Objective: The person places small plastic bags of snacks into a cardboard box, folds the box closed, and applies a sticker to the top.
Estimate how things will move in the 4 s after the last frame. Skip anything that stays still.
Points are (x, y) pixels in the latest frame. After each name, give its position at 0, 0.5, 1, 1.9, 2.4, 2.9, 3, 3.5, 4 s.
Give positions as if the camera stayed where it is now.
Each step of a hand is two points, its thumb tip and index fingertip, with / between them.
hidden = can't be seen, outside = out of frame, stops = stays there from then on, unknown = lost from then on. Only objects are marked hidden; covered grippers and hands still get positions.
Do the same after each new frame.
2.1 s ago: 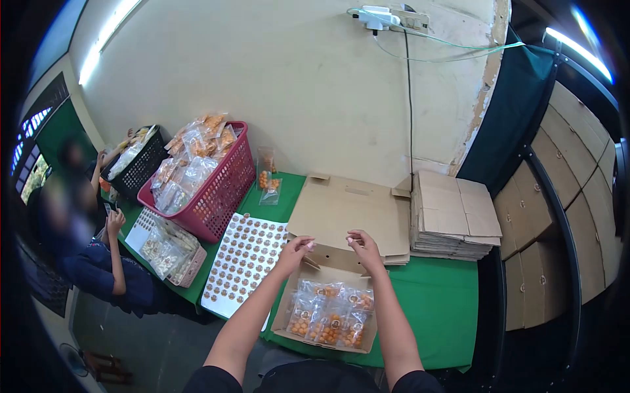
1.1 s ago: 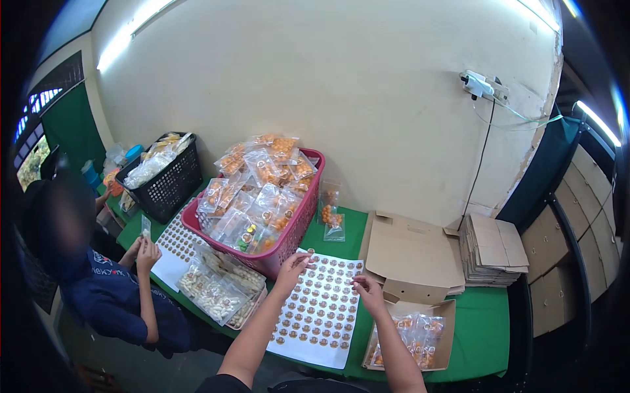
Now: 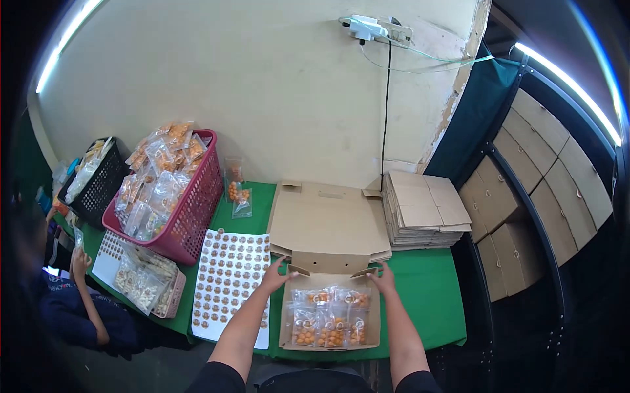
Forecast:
left hand: (293, 271)/(286, 262) (305, 268)/(299, 261) (284, 229)/(271, 221) (247, 258)/(258, 253) (277, 290)/(279, 285) (295, 305)/(287, 291) (293, 305)/(286, 291) (293, 301)/(286, 293) (292, 276)/(297, 281)
right hand: (371, 272)/(377, 268) (360, 272)/(369, 264) (374, 234)/(386, 227) (391, 273)/(393, 269) (387, 298)/(386, 289) (375, 306)/(374, 295) (374, 307)/(373, 296) (372, 306)/(371, 295) (392, 269)/(381, 267)

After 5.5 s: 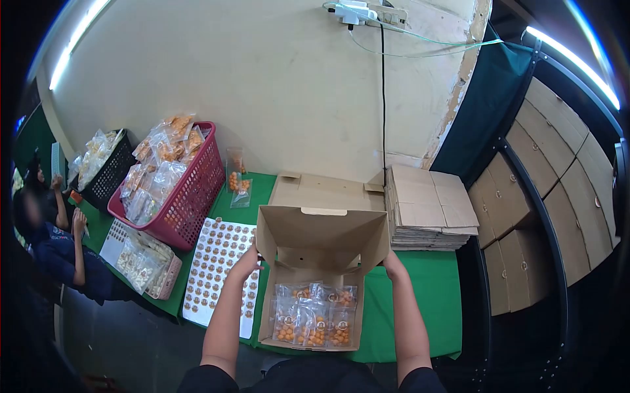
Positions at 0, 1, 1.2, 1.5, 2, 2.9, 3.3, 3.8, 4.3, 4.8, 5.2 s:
cardboard box with hinged lid: (315, 290) (314, 303) (313, 304) (312, 309) (312, 305) (307, 304) stops
left hand: (260, 241)/(264, 239) (264, 293)/(259, 271) (259, 293)/(265, 283) (264, 308)/(265, 294) (273, 311)/(270, 294) (278, 338)/(277, 313) (282, 350)/(287, 339) stops
right hand: (377, 240)/(369, 240) (370, 288)/(369, 271) (373, 293)/(367, 279) (363, 307)/(358, 296) (356, 308)/(356, 290) (317, 350)/(314, 328) (314, 351)/(314, 330) (314, 353)/(316, 333) (321, 353)/(323, 338) unknown

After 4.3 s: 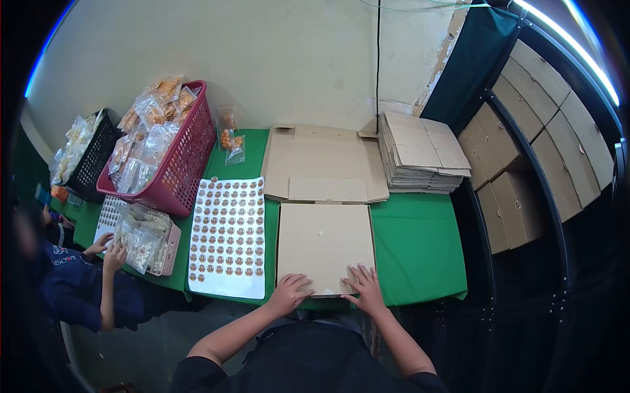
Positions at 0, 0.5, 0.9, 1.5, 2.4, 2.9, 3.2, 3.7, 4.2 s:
left hand: (305, 297)/(313, 291) (307, 295)/(312, 290) (307, 295)/(312, 290) (306, 296)/(313, 291) (311, 299)/(314, 294) (310, 299)/(311, 293) (288, 263)/(277, 251) (282, 254)/(271, 243) (210, 271)/(207, 265)

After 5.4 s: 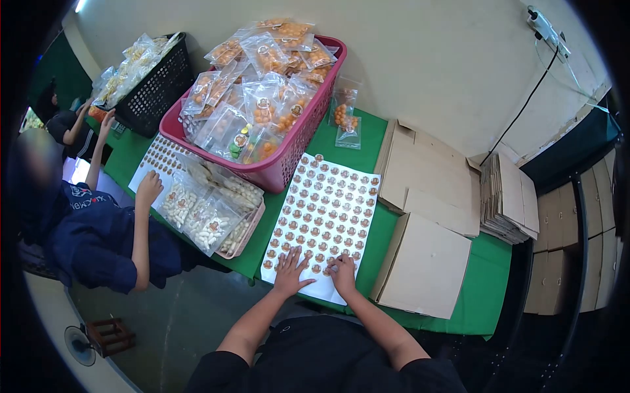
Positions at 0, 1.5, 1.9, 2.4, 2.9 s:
round sticker: (329, 271) (424, 316) stops
left hand: (315, 281)/(310, 256) (342, 281)/(342, 263) (411, 317)/(423, 304) (413, 317)/(421, 304) (420, 316)/(423, 305)
right hand: (329, 271)/(331, 265) (430, 315)/(431, 313) stops

